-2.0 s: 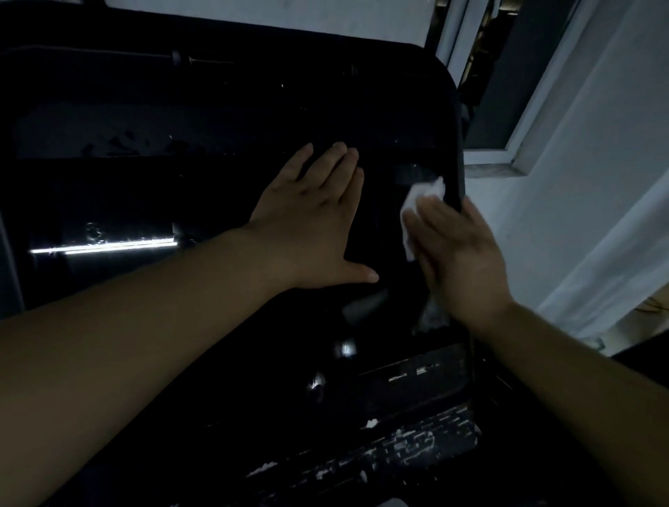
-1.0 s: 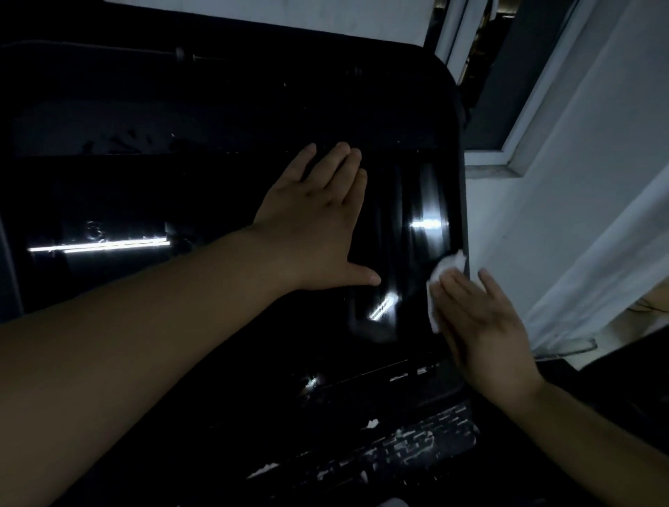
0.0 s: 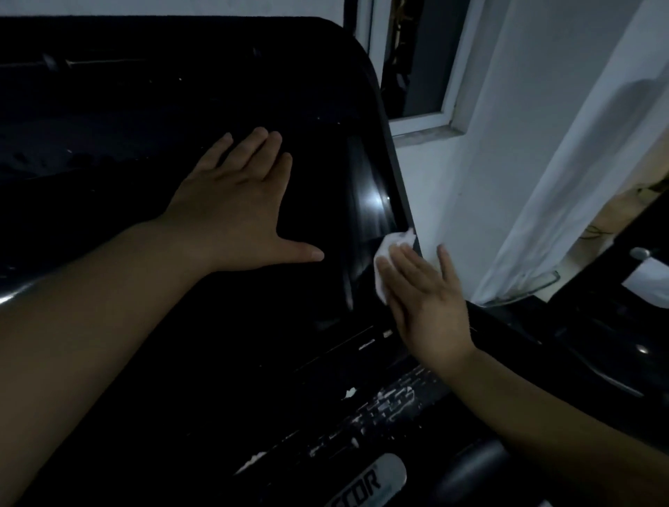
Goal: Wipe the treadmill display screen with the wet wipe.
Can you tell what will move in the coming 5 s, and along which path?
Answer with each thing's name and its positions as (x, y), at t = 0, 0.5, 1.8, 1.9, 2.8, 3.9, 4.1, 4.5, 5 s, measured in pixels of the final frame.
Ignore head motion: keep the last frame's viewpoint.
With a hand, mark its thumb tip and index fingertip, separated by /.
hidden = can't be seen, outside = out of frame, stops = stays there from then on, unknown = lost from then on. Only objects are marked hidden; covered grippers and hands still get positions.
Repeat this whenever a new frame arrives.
white wet wipe: (391, 257) (392, 274) (270, 330) (260, 338) (233, 359) (374, 252) (315, 300) (385, 278) (404, 287)
left hand: (329, 253)/(287, 142) (299, 266)/(269, 147) (246, 336)/(270, 328) (236, 338)/(255, 324) (189, 324)/(214, 346) (240, 225)/(218, 125) (246, 222)/(222, 125) (257, 231)/(224, 127) (251, 232)/(225, 128)
right hand: (394, 290)/(385, 258) (388, 309)/(382, 275) (286, 334)/(272, 306) (294, 337)/(271, 315) (256, 337)/(250, 335) (367, 276)/(371, 253) (301, 337)/(309, 301) (365, 307)/(380, 282) (387, 311)/(398, 286)

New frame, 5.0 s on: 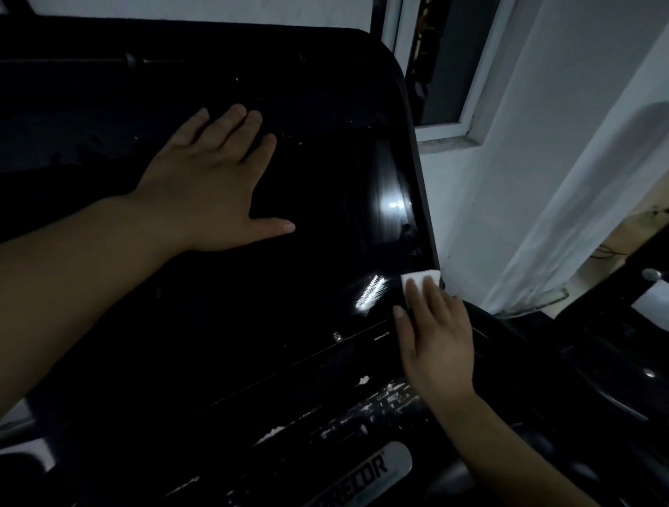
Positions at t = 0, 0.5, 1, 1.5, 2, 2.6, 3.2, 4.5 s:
white wet wipe: (421, 285) (385, 295) (323, 288) (327, 247) (324, 222) (382, 149) (331, 133) (147, 189)
left hand: (292, 221)/(270, 127) (292, 223)/(269, 127) (290, 217)/(269, 126) (278, 191)/(270, 123) (277, 190)/(270, 122) (280, 189)/(268, 119) (292, 175)/(264, 97) (46, 289)/(14, 188)
right hand: (404, 306)/(415, 284) (362, 326)/(373, 295) (301, 330)/(312, 290) (311, 282)/(322, 247) (310, 248)/(318, 215) (359, 164)/(377, 143) (312, 167)/(320, 133) (137, 236)/(135, 185)

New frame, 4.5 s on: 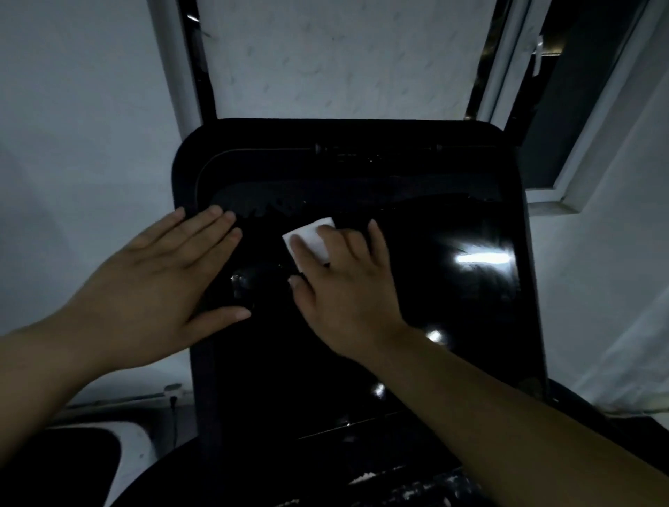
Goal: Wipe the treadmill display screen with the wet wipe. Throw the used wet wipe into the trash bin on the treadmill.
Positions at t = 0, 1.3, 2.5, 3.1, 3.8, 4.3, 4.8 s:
white wet wipe: (310, 241) (255, 396) (521, 365) (609, 430) outside hidden hidden
left hand: (244, 309)/(231, 232) (220, 363)/(204, 272) (268, 455)/(238, 318) outside/(439, 371) outside unknown
right hand: (299, 276)/(301, 236) (244, 442)/(253, 400) (535, 391)/(531, 402) (632, 448)/(606, 398) outside unknown

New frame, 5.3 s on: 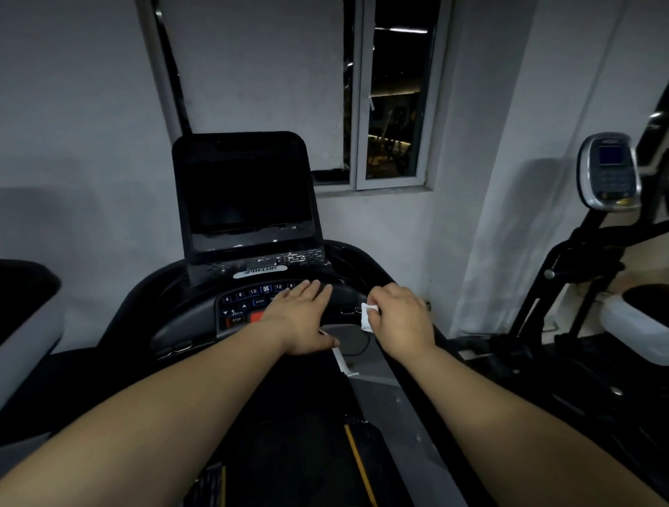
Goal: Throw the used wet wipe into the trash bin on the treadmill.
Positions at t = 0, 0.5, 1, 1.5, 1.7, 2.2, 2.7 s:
white wet wipe: (368, 317) (350, 388) (376, 466) outside outside outside outside
left hand: (340, 339)/(330, 279) (318, 412)/(313, 339) (339, 495)/(324, 415) outside/(330, 501) outside outside outside
right hand: (374, 310)/(373, 308) (357, 384)/(354, 379) (381, 462)/(382, 458) outside outside outside outside

